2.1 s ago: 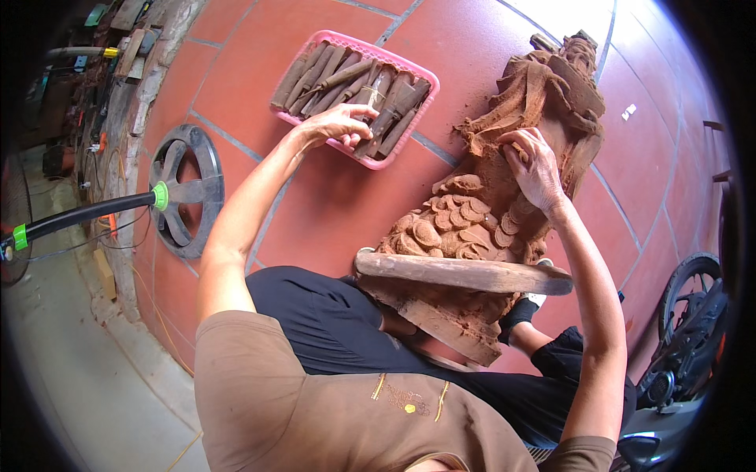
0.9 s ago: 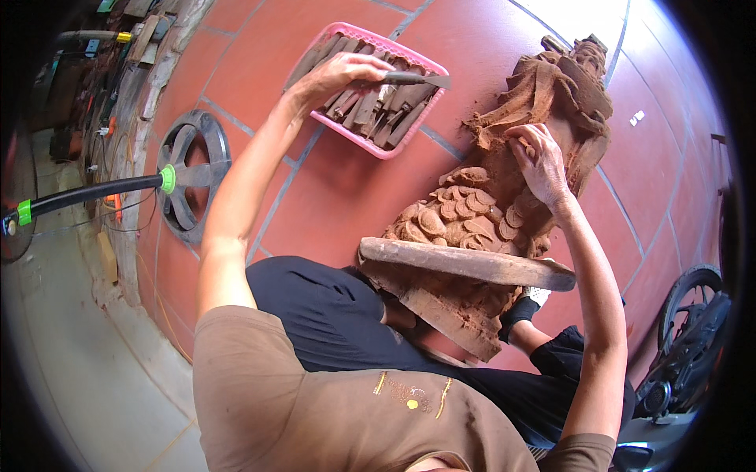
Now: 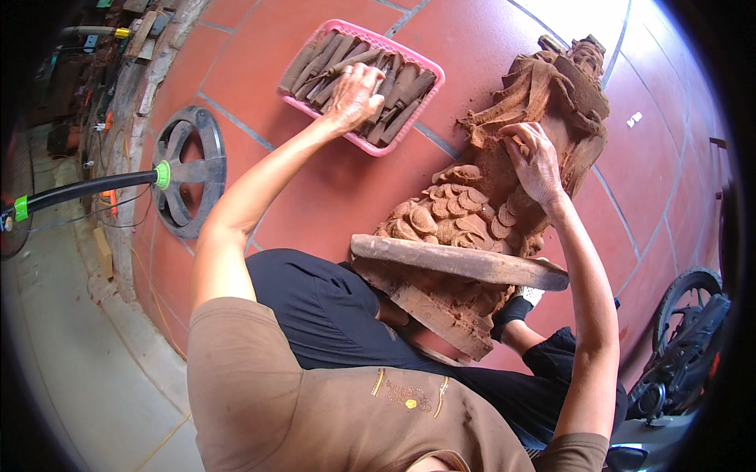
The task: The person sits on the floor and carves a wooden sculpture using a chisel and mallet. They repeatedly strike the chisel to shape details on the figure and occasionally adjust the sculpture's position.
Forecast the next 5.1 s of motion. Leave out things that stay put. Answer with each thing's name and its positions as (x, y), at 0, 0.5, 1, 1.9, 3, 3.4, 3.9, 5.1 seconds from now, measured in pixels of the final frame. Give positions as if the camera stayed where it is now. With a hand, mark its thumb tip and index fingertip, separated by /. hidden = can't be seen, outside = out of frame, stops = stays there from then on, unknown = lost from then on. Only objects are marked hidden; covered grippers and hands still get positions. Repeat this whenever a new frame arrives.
long wooden mallet: (458, 261) (458, 261) (458, 261) (458, 261) (458, 261) (458, 261) (458, 261) (474, 252)
slim wooden-handled chisel: hidden hidden hidden hidden (399, 122) (398, 114) (451, 103) (575, 150)
left hand: (379, 97)/(379, 78) (378, 108)/(383, 89) (382, 104)/(382, 93) (396, 126)/(384, 133) (400, 136)/(390, 124) (394, 124)/(385, 111) (433, 106)/(438, 86) (437, 261)/(459, 222)
right hand: (508, 140)/(505, 134) (509, 141)/(505, 134) (511, 142)/(506, 134) (512, 142)/(506, 135) (509, 143)/(505, 136) (507, 140)/(502, 132) (499, 109)/(501, 80) (572, 150)/(568, 133)

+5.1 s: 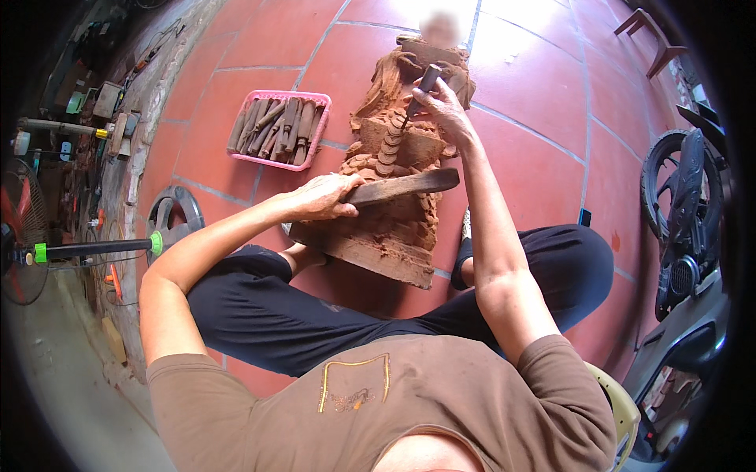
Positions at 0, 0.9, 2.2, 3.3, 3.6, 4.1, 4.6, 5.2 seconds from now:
long wooden mallet: (372, 192) (333, 170) (380, 103) (304, 127) (186, 138) (160, 184) (168, 173) (203, 150)
slim wooden-handled chisel: (422, 91) (423, 62) (466, 123) (327, 137) (210, 132) (226, 155) (225, 154) hidden
dark-handled wide chisel: hidden hidden hidden hidden hidden hidden (307, 122) (335, 117)
left hand: (353, 215)/(362, 184) (303, 202)/(314, 172) (374, 139)/(371, 101) (325, 140)/(331, 99) (225, 132)/(215, 96) (179, 184)/(170, 168) (187, 182)/(181, 163) (225, 165)/(223, 138)
right hand: (414, 90)/(414, 84) (395, 100)/(394, 79) (439, 124)/(447, 122) (417, 115)/(425, 104) (348, 87)/(353, 78) (315, 126)/(304, 127) (296, 111)/(310, 112) (341, 103)/(333, 111)

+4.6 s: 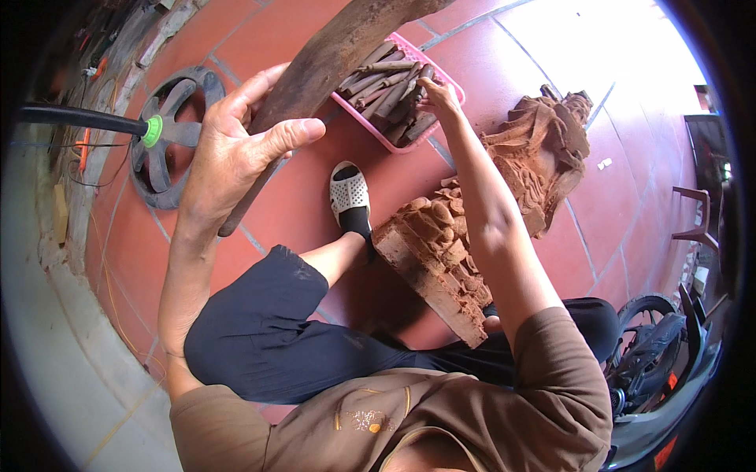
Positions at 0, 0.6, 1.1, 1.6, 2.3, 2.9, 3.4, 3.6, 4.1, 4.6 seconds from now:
long wooden mallet: (305, 85) (437, 117) (513, 142) (585, 211) (592, 244) (585, 254) (581, 246) (579, 248) (585, 210) (596, 225)
dark-handled wide chisel: (415, 94) (510, 158) (560, 227) (546, 221) (545, 219) (540, 220) (536, 221) (534, 222) (544, 218) (557, 224)
left hand: (327, 124)/(305, 69) (447, 171)/(439, 108) (493, 197)/(496, 133) (573, 250)/(583, 197) (580, 256)/(616, 240) (569, 263)/(606, 250) (565, 265)/(597, 236) (563, 267)/(594, 236) (565, 229)/(598, 191) (576, 251)/(606, 208)
right hand: (415, 77)/(422, 85) (532, 156)/(509, 148) (567, 225)/(569, 222) (550, 214)/(554, 217) (542, 211)/(551, 211) (533, 213)/(547, 217) (531, 206)/(545, 207) (528, 202)/(545, 204) (543, 211)/(547, 211) (553, 217)/(562, 215)

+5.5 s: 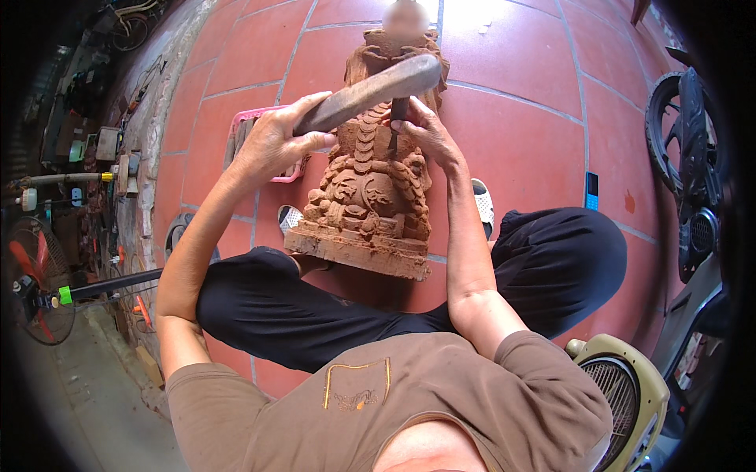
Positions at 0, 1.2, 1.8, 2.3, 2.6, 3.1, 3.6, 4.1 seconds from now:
long wooden mallet: (328, 113) (329, 117) (341, 112) (354, 102) (359, 103) (342, 97) (331, 92) (333, 110)
dark-handled wide chisel: (397, 119) (401, 125) (411, 124) (422, 124) (420, 123) (419, 125) (455, 121) (453, 137)
left hand: (333, 140)/(328, 94) (340, 137)/(330, 100) (357, 133)/(348, 93) (371, 128)/(363, 83) (376, 128)/(372, 78) (359, 120)/(360, 75) (344, 115)/(336, 73) (342, 131)/(335, 93)
right hand: (393, 120)/(389, 101) (397, 124)/(397, 114) (406, 124)/(406, 113) (417, 125)/(416, 117) (414, 127)/(414, 119) (413, 129)/(413, 116) (453, 118)/(454, 117) (448, 132)/(449, 132)

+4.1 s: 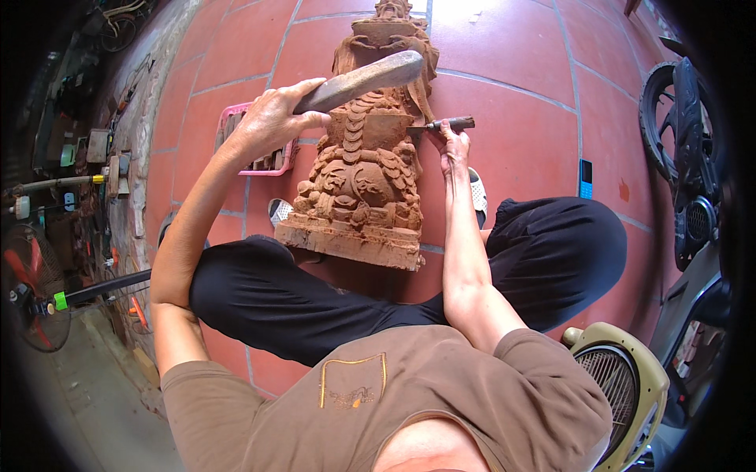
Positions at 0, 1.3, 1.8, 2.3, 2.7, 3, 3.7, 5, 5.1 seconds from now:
long wooden mallet: (319, 100) (294, 120) (294, 125) (295, 125) (295, 130) (290, 129) (299, 127) (287, 129) (288, 129)
dark-handled wide chisel: (443, 125) (440, 132) (441, 129) (451, 134) (450, 129) (448, 127) (445, 118) (443, 140) (442, 144)
left hand: (329, 121)/(321, 83) (301, 143)/(294, 108) (297, 151)/(290, 112) (297, 152)/(291, 111) (295, 152)/(290, 112) (296, 154)/(289, 115) (299, 153)/(294, 115) (289, 156)/(285, 116) (290, 154)/(286, 115)
right hand: (438, 121)/(439, 120) (426, 125)/(430, 123) (428, 122)/(431, 122) (440, 125)/(442, 125) (438, 119)/(441, 120) (435, 117)/(438, 118) (426, 112)/(433, 112) (420, 135)/(432, 128) (419, 140)/(429, 133)

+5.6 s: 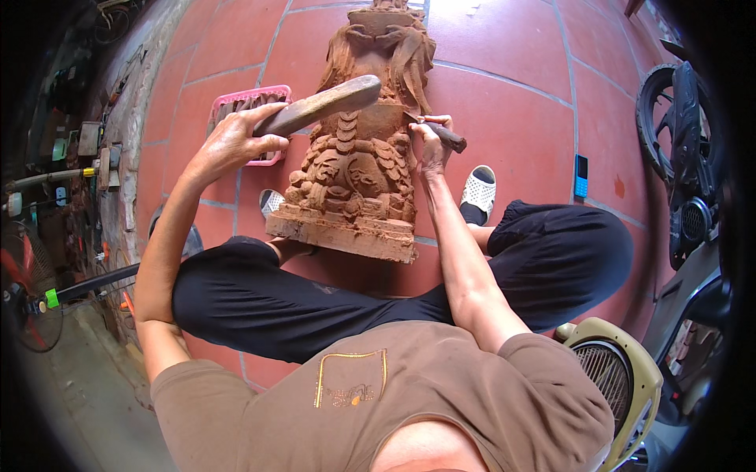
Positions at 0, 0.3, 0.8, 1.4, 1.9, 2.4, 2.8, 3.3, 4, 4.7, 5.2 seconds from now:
long wooden mallet: (283, 120) (287, 120) (285, 121) (288, 115) (283, 115) (264, 111) (254, 117) (299, 187) (327, 201) stops
dark-handled wide chisel: (438, 131) (442, 128) (441, 126) (438, 122) (434, 124) (428, 124) (423, 119) (449, 81) (327, 122) (310, 116) (318, 109)
left hand: (286, 145)/(283, 107) (288, 143)/(287, 104) (288, 144)/(287, 105) (291, 139)/(289, 101) (288, 138)/(286, 100) (278, 128)/(275, 97) (270, 131)/(266, 98) (299, 207)/(317, 170) (311, 113)/(301, 74) (304, 125)/(302, 119) (311, 122)/(315, 105)
right hand: (414, 125)/(427, 118) (416, 126)/(427, 117) (415, 129)/(423, 118) (413, 123)/(420, 115) (412, 125)/(417, 118) (408, 129)/(411, 118) (402, 123)/(406, 116) (421, 82)/(432, 77) (322, 139)/(320, 112) (368, 85)/(366, 83) (361, 85)/(363, 83)

